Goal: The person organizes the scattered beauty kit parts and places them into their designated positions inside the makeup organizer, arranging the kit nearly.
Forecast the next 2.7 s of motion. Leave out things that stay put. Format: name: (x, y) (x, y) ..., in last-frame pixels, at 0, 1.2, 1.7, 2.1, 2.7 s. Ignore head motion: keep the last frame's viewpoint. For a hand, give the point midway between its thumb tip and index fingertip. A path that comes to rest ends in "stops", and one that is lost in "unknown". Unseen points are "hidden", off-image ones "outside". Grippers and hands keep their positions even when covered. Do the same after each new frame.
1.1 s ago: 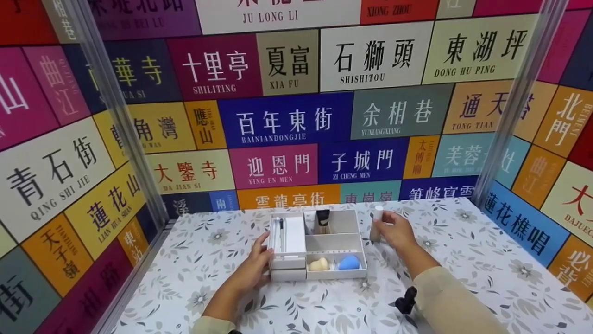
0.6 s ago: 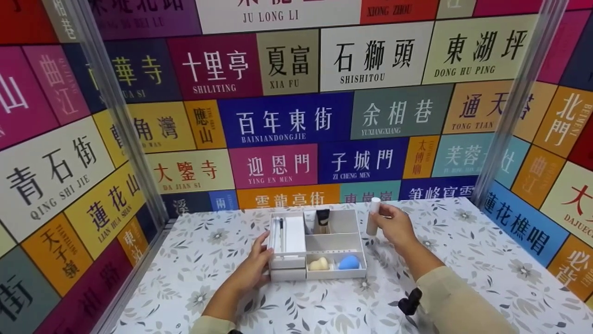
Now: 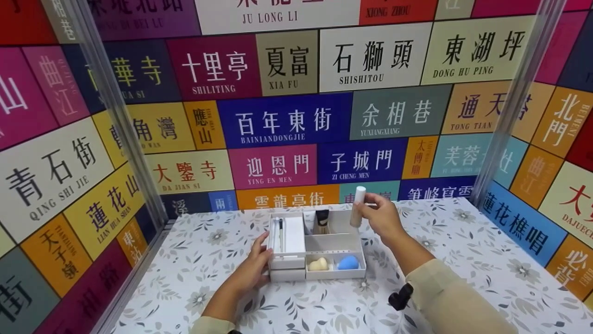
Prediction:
beige cosmetic bottle with white cap: (358, 207) (346, 217) (343, 223) stops
right hand: (363, 195) (350, 202) (348, 210) stops

